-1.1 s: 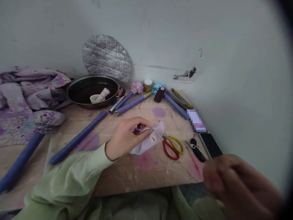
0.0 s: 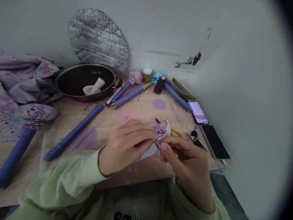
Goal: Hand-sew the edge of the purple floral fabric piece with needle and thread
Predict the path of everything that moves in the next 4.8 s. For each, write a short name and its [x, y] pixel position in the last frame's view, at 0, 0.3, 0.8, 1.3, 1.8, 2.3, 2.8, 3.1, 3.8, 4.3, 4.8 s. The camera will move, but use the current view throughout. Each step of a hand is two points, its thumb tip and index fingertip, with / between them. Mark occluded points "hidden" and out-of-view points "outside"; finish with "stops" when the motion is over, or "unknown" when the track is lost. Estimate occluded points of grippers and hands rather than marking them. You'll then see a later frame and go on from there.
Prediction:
small purple floral fabric piece: [158, 136] [160, 136] [158, 132] [159, 133] [158, 132] [159, 135] [159, 134] [159, 136] [158, 137] [160, 138] [156, 147]
left hand: [156, 140]/[158, 142] [155, 142]/[159, 143] [152, 151]/[159, 144] [153, 150]/[163, 147] [151, 150]/[161, 147] [157, 144]/[163, 146] [154, 150]/[161, 147] [157, 145]/[162, 145] [157, 144]/[157, 142] [158, 145]/[161, 147] [159, 145]/[162, 145]
right hand: [162, 145]/[160, 149] [162, 146]/[159, 152] [161, 146]/[160, 159] [162, 147]/[161, 160] [161, 146]/[159, 156] [162, 150]/[158, 156] [163, 149]/[159, 155] [161, 151]/[158, 156] [161, 151]/[157, 157] [162, 147]/[160, 155] [164, 146]/[161, 154]

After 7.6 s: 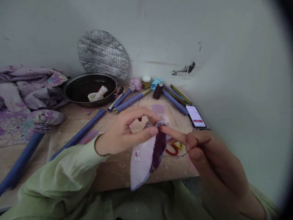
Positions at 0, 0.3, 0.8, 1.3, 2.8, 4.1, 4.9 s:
small purple floral fabric piece: [148, 152] [146, 149] [144, 152] [143, 152] [150, 151] [150, 146] [146, 163]
sewing needle with dark thread: [186, 150] [185, 145] [160, 136] [158, 136] [160, 136] [166, 126] [177, 101]
left hand: [160, 130]/[161, 126] [156, 128]/[158, 127] [154, 130]/[154, 128] [154, 132]/[153, 130] [153, 140]/[160, 143] [154, 135]/[158, 135] [159, 146]/[160, 147]
right hand: [186, 150]/[184, 154] [183, 145]/[180, 146] [160, 140]/[158, 144] [159, 139]/[156, 145] [160, 139]/[159, 148] [167, 127]/[164, 126] [176, 95]/[177, 102]

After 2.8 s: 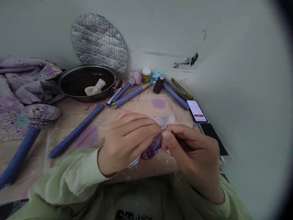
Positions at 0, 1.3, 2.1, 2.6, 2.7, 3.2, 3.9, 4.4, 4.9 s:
small purple floral fabric piece: [152, 147] [151, 141] [147, 159] [147, 161] [147, 159] [151, 149] [151, 144] [154, 143] [158, 134]
sewing needle with dark thread: [163, 130] [168, 120] [180, 94] [181, 93] [181, 92] [184, 122] [192, 131] [163, 142] [161, 144]
left hand: [156, 134]/[163, 137] [156, 129]/[160, 130] [161, 141]/[163, 142] [159, 145]/[162, 148] [159, 145]/[161, 147] [160, 133]/[156, 121] [162, 138]/[162, 132] [158, 140]/[159, 137] [152, 144]/[159, 143]
right hand: [163, 133]/[162, 143] [170, 121]/[167, 120] [180, 87]/[180, 95] [184, 84]/[188, 91] [184, 85]/[190, 91] [182, 119]/[180, 128] [186, 132]/[182, 140] [165, 146]/[164, 150] [163, 146]/[160, 149]

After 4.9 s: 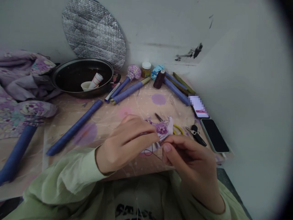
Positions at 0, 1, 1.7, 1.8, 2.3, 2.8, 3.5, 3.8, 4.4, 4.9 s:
small purple floral fabric piece: [158, 132] [163, 135] [164, 137] [164, 136] [164, 139] [151, 157] [153, 166] [149, 170] [149, 164] [155, 156]
sewing needle with dark thread: [161, 143] [162, 145] [163, 149] [163, 148] [162, 149] [158, 139] [172, 102] [178, 100] [173, 109] [192, 129]
left hand: [151, 142]/[159, 142] [152, 156]/[158, 148] [154, 158]/[159, 153] [155, 157]/[160, 151] [154, 154]/[160, 152] [156, 148]/[159, 148] [158, 158]/[155, 156] [156, 163]/[154, 163] [154, 155]/[151, 154] [153, 136]/[147, 135]
right hand: [163, 145]/[161, 148] [164, 147]/[162, 155] [164, 150]/[163, 156] [164, 149]/[162, 155] [162, 149]/[161, 160] [161, 138]/[158, 141] [173, 97]/[175, 104] [179, 97]/[182, 97] [173, 105]/[172, 113] [186, 129]/[186, 141]

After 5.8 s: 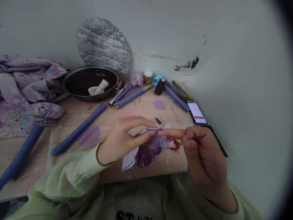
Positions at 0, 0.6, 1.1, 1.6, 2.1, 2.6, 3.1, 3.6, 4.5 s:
small purple floral fabric piece: [146, 147] [145, 143] [144, 144] [145, 144] [149, 140] [150, 140] [148, 140] [145, 143] [147, 144]
sewing needle with dark thread: [183, 142] [159, 133] [155, 130] [155, 129] [156, 131] [157, 131] [155, 133] [155, 131] [154, 125]
left hand: [155, 132]/[158, 130] [154, 127]/[156, 125] [153, 127]/[153, 126] [153, 128]/[153, 127] [153, 132]/[157, 132] [154, 133]/[159, 135] [150, 128]/[154, 130] [152, 129]/[156, 131] [152, 129]/[154, 129]
right hand: [183, 141]/[179, 143] [160, 137]/[159, 138] [157, 134]/[154, 135] [157, 133]/[153, 133] [158, 134]/[156, 137] [159, 135]/[156, 140] [157, 138]/[155, 139] [156, 135]/[154, 139] [154, 122]/[152, 126]

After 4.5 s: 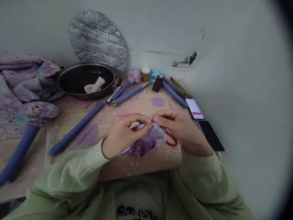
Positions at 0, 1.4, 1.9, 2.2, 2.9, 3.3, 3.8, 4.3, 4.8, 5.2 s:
small purple floral fabric piece: [146, 141] [147, 146] [148, 141] [148, 141] [153, 139] [150, 130] [155, 129] stops
sewing needle with dark thread: [152, 122] [173, 97] [176, 112] [192, 118] [190, 132] [186, 131] [157, 140] [157, 145] stops
left hand: [151, 125]/[152, 125] [152, 135]/[153, 136] [154, 126]/[150, 121] [158, 117]/[147, 119] [163, 124]/[161, 120] [159, 115]/[164, 115] [154, 135]/[157, 134] [150, 142]/[157, 144] stops
right hand: [152, 119]/[150, 122] [174, 93]/[178, 96] [175, 111]/[172, 120] [191, 118]/[185, 125] [193, 128]/[191, 133] [188, 127]/[183, 129] [158, 143]/[155, 143] [159, 149]/[156, 149] stops

